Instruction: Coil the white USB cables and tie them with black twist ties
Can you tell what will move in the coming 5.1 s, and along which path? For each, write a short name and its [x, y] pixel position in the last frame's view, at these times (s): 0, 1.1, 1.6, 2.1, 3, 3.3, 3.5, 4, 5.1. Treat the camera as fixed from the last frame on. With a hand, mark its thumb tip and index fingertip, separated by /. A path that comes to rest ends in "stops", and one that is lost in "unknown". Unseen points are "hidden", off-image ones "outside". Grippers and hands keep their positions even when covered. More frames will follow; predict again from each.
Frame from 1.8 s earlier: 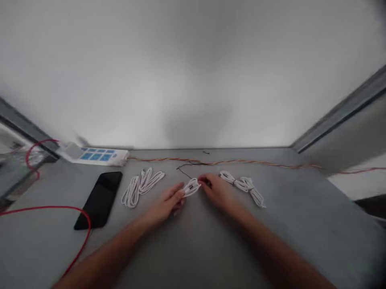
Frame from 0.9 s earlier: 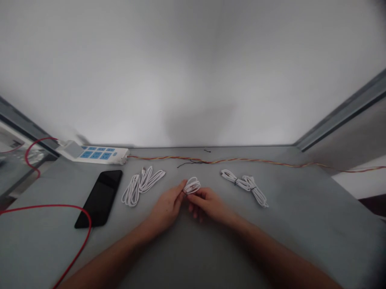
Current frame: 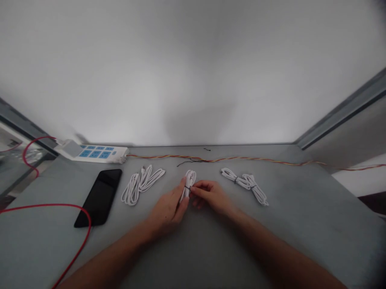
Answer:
white USB cable: [188, 187] [188, 194] [197, 184] [209, 179] [230, 174] stops
white USB cable: [150, 177] [150, 177] [150, 174] [178, 182] [179, 187] [183, 190] [184, 188] [188, 186] [187, 182]
black twist tie: [188, 188] [188, 191] [198, 184] hidden hidden hidden hidden hidden hidden
left hand: [186, 199]/[189, 177] [185, 201]/[191, 186] [175, 186]/[174, 178] [177, 190]/[184, 180] [172, 184]/[174, 176] [171, 182]/[169, 170] [169, 178]/[167, 168] [164, 174]/[165, 168] [176, 185]/[179, 181]
right hand: [189, 188]/[190, 191] [193, 194]/[188, 196] [202, 184]/[199, 185] [204, 180]/[199, 175] [192, 185]/[194, 174] [199, 176]/[197, 174] [201, 172]/[198, 170] [217, 161]/[215, 158] [204, 180]/[199, 177]

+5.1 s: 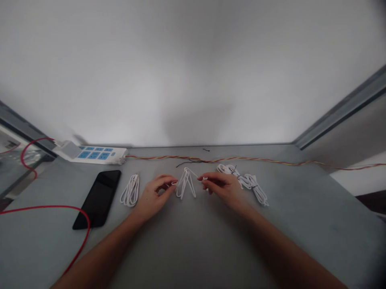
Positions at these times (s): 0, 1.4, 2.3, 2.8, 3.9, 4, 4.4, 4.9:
left hand: [175, 186]/[178, 181] [177, 189]/[177, 185] [178, 189]/[178, 185] [178, 189]/[178, 185] [178, 189]/[178, 185] [178, 189]/[178, 186] [175, 185]/[175, 181] [167, 181]/[169, 178]

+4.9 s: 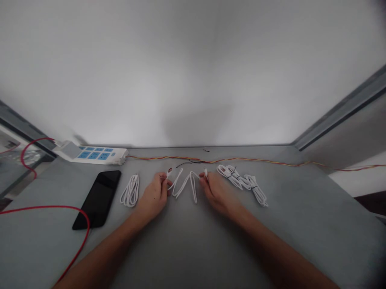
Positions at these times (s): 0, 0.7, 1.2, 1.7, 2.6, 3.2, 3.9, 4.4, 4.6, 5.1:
left hand: [167, 181]/[169, 179] [180, 189]/[170, 192] [180, 185]/[175, 184] [186, 190]/[175, 190] [179, 186]/[179, 180] [190, 197]/[185, 188] [186, 193]/[184, 190] [184, 190]/[181, 188] stops
right hand: [199, 180]/[201, 183] [191, 190]/[197, 183] [192, 188]/[204, 181] [191, 185]/[205, 183] [193, 181]/[207, 181] [189, 190]/[204, 187] [191, 188]/[204, 186] [193, 182]/[209, 181] stops

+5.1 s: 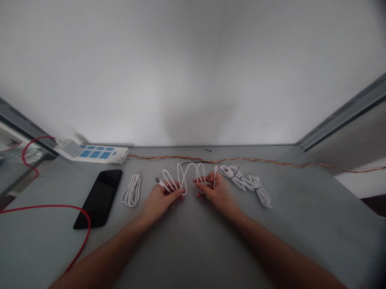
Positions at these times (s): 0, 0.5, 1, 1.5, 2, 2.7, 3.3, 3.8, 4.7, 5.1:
white USB cable: [186, 177] [186, 177] [186, 177] [186, 177] [186, 177] [186, 177] [184, 188] [185, 195] [186, 185] [183, 184]
left hand: [185, 189]/[182, 185] [185, 189]/[182, 186] [185, 189]/[182, 186] [185, 189]/[182, 186] [185, 189]/[182, 186] [184, 189]/[182, 186] [184, 196]/[186, 184] [190, 212]/[188, 181] [183, 192]/[190, 183] [177, 189]/[185, 185]
right hand: [196, 182]/[211, 181] [197, 182]/[211, 181] [196, 181]/[211, 180] [196, 182]/[211, 181] [196, 182]/[211, 181] [197, 182]/[210, 181] [189, 191]/[182, 185] [185, 199]/[181, 200] [200, 176]/[196, 167] [201, 175]/[199, 166]

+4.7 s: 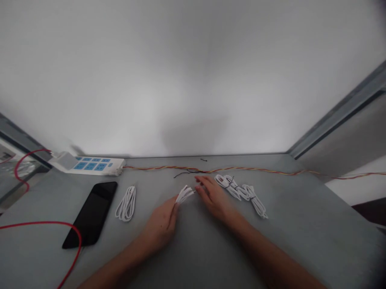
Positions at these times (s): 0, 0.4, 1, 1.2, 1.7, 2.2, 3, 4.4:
white USB cable: [183, 197] [180, 196] [180, 195] [179, 194] [179, 192] [182, 195] [188, 197] [182, 213]
black twist tie: [197, 170] [197, 170] [196, 173] [193, 184] [190, 188] [178, 190] hidden [185, 206]
left hand: [180, 204]/[187, 194] [174, 201]/[182, 197] [175, 201]/[182, 201] [175, 199]/[182, 200] [175, 197]/[179, 191] [178, 198]/[186, 197] [181, 209]/[187, 196] [182, 214]/[190, 204]
right hand: [196, 187]/[193, 178] [198, 186]/[196, 176] [197, 186]/[195, 176] [197, 187]/[195, 180] [195, 189]/[193, 191] [183, 200]/[183, 199] [182, 201]/[184, 216] [187, 210]/[188, 217]

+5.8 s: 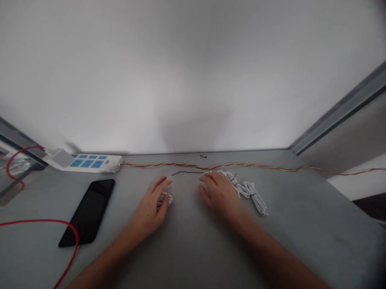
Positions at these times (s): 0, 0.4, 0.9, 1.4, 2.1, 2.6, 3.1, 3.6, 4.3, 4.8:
white USB cable: [230, 182] [230, 182] [230, 182] [230, 182] [230, 182] [238, 178] [240, 177] [244, 181] stops
white USB cable: [164, 199] [175, 205] [178, 204] [172, 194] [175, 193] [181, 189] [183, 190] [179, 190] [179, 193] [179, 194]
white USB cable: [240, 187] [240, 187] [240, 187] [240, 187] [240, 187] [248, 184] [250, 183] [255, 184] [258, 186] [258, 186]
white USB cable: [257, 198] [257, 198] [257, 198] [257, 198] [257, 198] [259, 198] [262, 198] [271, 201] stops
black twist tie: [232, 181] [232, 181] [232, 181] [232, 181] [232, 181] [240, 177] [242, 177] [247, 180] stops
left hand: [165, 194]/[170, 181] [164, 206]/[177, 196] [176, 201]/[182, 198] [170, 190]/[171, 191] [172, 192]/[163, 188] [160, 182]/[163, 189] [162, 183]/[162, 179] [157, 179]/[157, 176] [166, 191]/[167, 186] [167, 193]/[168, 189]
right hand: [202, 185]/[200, 181] [184, 218]/[180, 201] [187, 199]/[187, 183] [187, 206]/[189, 198] [199, 181]/[195, 178] [210, 173]/[208, 169] [211, 173]/[209, 174] [217, 169]/[211, 166] [199, 193]/[196, 191] [199, 198]/[196, 196]

